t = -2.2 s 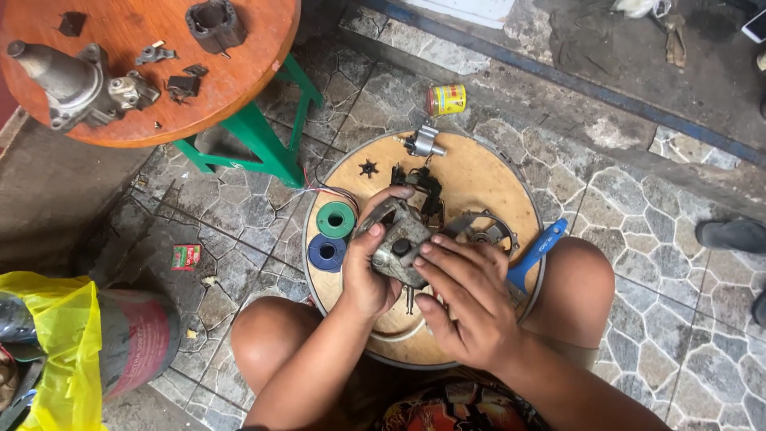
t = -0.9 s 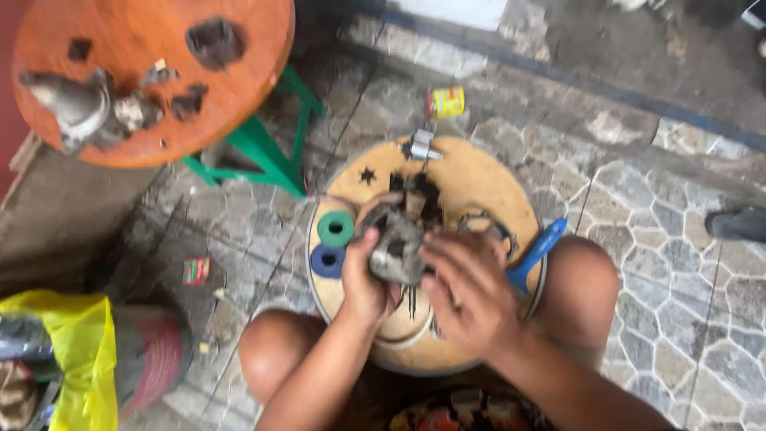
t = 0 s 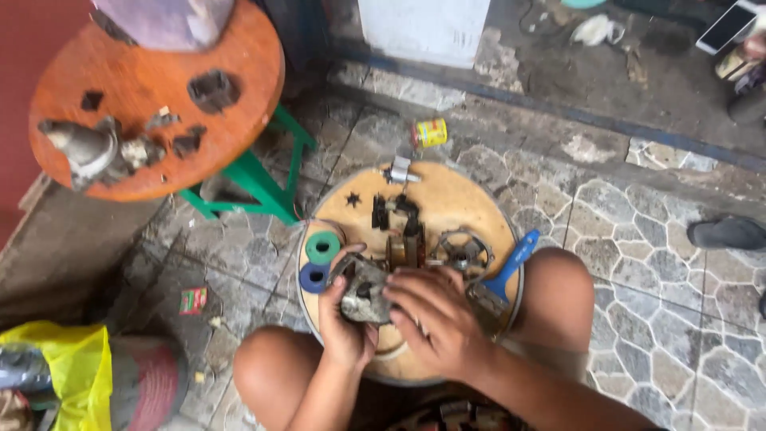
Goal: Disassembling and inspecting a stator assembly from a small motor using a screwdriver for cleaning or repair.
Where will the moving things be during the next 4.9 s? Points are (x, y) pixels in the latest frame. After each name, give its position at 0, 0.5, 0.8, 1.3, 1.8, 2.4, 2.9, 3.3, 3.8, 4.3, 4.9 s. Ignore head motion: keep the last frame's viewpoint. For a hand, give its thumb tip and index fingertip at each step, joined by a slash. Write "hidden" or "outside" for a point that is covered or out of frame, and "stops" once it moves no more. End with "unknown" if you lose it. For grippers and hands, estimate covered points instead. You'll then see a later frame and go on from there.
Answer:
gray metal motor housing: (361, 291) (370, 314) (375, 326) (372, 290) (365, 277) (372, 286) (374, 298) (373, 283) (373, 280) (369, 272) (374, 264)
left hand: (340, 279)/(360, 251) (346, 308)/(365, 275) (351, 320)/(368, 284) (352, 279)/(367, 249) (344, 267)/(359, 240) (353, 276)/(363, 246) (354, 288)/(364, 257) (356, 271)/(363, 245) (354, 268)/(361, 243) (349, 260)/(362, 235) (354, 256)/(364, 224)
right hand: (391, 315)/(388, 292) (404, 339)/(399, 313) (414, 364)/(402, 334) (408, 339)/(400, 307) (399, 304)/(390, 278) (405, 308)/(398, 284) (412, 323)/(398, 294) (409, 301)/(399, 275) (412, 303)/(402, 278) (405, 318)/(393, 284) (409, 287)/(398, 261)

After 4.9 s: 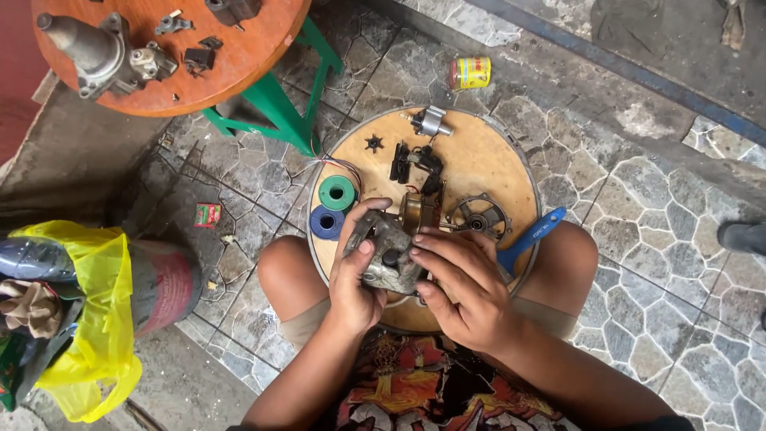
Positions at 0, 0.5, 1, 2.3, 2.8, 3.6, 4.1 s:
gray metal motor housing: (389, 254) (383, 250) (379, 248) (372, 251) (379, 255) (377, 252) (385, 261)
left hand: (370, 247)/(386, 206) (360, 238)/(374, 198) (354, 235)/(371, 195) (343, 239)/(363, 199) (351, 243)/(370, 203) (347, 242)/(370, 203) (348, 242)/(391, 202)
right hand: (421, 286)/(414, 254) (419, 292)/(411, 265) (409, 305)/(400, 275) (411, 291)/(403, 258) (412, 298)/(406, 266) (404, 319)/(395, 291) (433, 266)/(421, 250)

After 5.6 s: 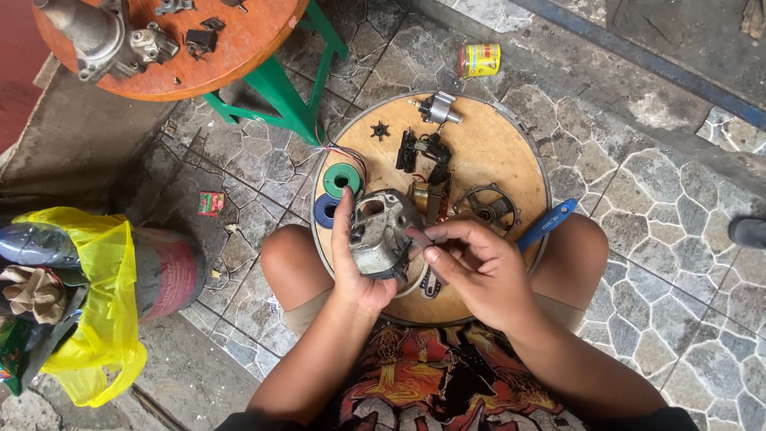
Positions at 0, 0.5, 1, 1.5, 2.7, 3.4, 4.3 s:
small reddish-brown sandpaper piece: (418, 237) hidden hidden hidden hidden (405, 258) hidden
left hand: (348, 188)/(397, 200) (351, 188)/(400, 198) (338, 182)/(374, 191) (342, 183)/(384, 190) (341, 195)/(384, 199) (342, 194)/(383, 197) (346, 189)/(391, 195)
right hand: (432, 258)/(426, 238) (404, 297)/(406, 252) (403, 299)/(399, 257) (406, 294)/(406, 251) (410, 305)/(403, 267) (413, 276)/(415, 256) (431, 274)/(405, 253)

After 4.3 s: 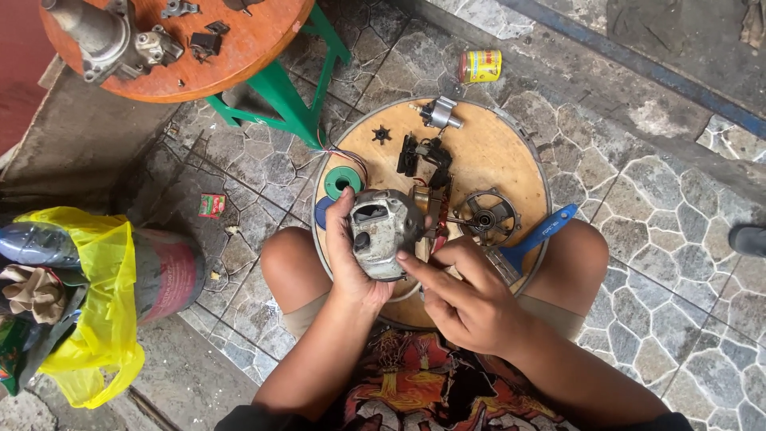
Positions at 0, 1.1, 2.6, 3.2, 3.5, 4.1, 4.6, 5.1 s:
gray metal motor housing: (384, 235) (397, 224) (383, 220) (382, 223) (394, 235) (395, 241) (388, 239) (387, 241)
left hand: (348, 193)/(393, 199) (370, 204)/(375, 175) (374, 206)/(368, 180) (369, 210)/(366, 181) (376, 220)/(375, 184) (383, 234)/(386, 190) (379, 232)/(382, 191) (369, 233)/(377, 192)
right hand: (432, 279)/(406, 257) (461, 228)/(472, 191) (414, 272)/(412, 252) (420, 272)/(407, 256) (439, 260)/(422, 230) (430, 284)/(429, 243) (420, 290)/(419, 257) (425, 295)/(413, 260)

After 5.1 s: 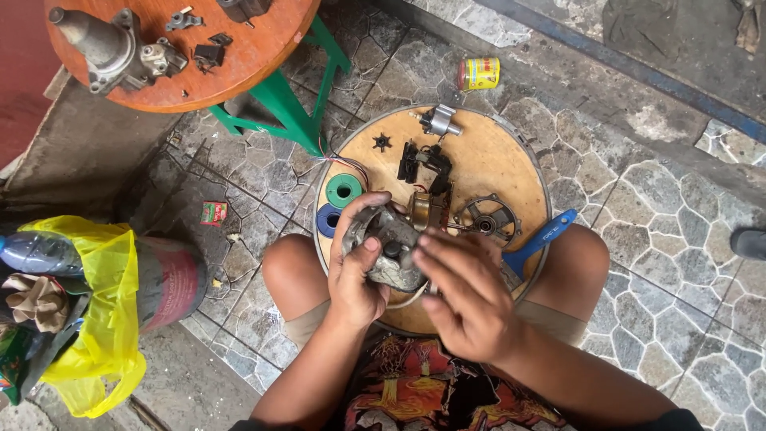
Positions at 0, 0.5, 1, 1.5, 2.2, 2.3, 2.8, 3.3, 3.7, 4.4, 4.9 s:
gray metal motor housing: (388, 248) (397, 254) (400, 252) (400, 257) (407, 265) (409, 262) (392, 250) (392, 248) (386, 240) stops
small reddish-brown sandpaper piece: hidden (432, 245) (464, 254) (444, 247) (439, 248) (437, 234) (439, 238) (424, 251) hidden hidden hidden
left hand: (370, 240)/(377, 198) (361, 252)/(386, 194) (379, 266)/(393, 199) (384, 238)/(410, 197) (382, 226)/(417, 208) (382, 225)/(421, 210) (360, 206)/(412, 200) (357, 207)/(402, 201) (353, 207)/(392, 196) (348, 210)/(383, 192) (349, 211)/(385, 193)
right hand: (427, 301)/(414, 266) (449, 273)/(433, 253) (472, 242)/(458, 232) (416, 266)/(416, 241) (417, 264)/(411, 248) (436, 242)/(423, 226) (452, 250)/(445, 223) (432, 255)/(433, 243) (416, 280)/(404, 264) (422, 274)/(410, 260) (418, 269)/(419, 249)

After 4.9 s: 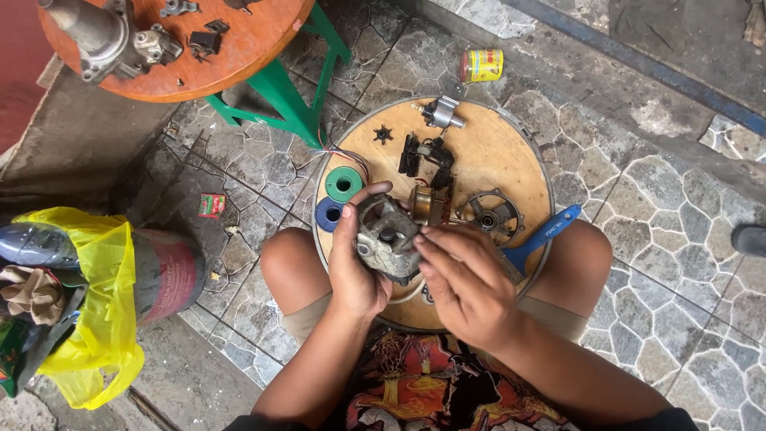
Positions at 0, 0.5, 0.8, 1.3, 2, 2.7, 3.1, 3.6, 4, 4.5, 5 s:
gray metal motor housing: (388, 238) (388, 241) (388, 243) (392, 249) (388, 248) (408, 238) (398, 234) (405, 236) (403, 238) (404, 240) (400, 246)
small reddish-brown sandpaper piece: hidden hidden hidden (423, 253) (461, 231) (450, 236) hidden hidden hidden hidden hidden
left hand: (348, 206)/(385, 188) (345, 210)/(380, 190) (346, 210)/(384, 188) (349, 207)/(403, 192) (352, 204)/(417, 198) (397, 219)/(400, 186) (382, 217)/(383, 184) (390, 224)/(387, 186) (387, 229)/(386, 187) (387, 237)/(389, 187) (378, 242)/(381, 191)
right hand: (419, 266)/(420, 246) (429, 267)/(416, 252) (423, 277)/(411, 261) (446, 260)/(436, 250) (474, 228)/(476, 191) (463, 231)/(451, 220) (436, 269)/(423, 245) (441, 259)/(426, 239) (451, 270)/(436, 250) (454, 261)/(440, 246) (452, 273)/(439, 261)

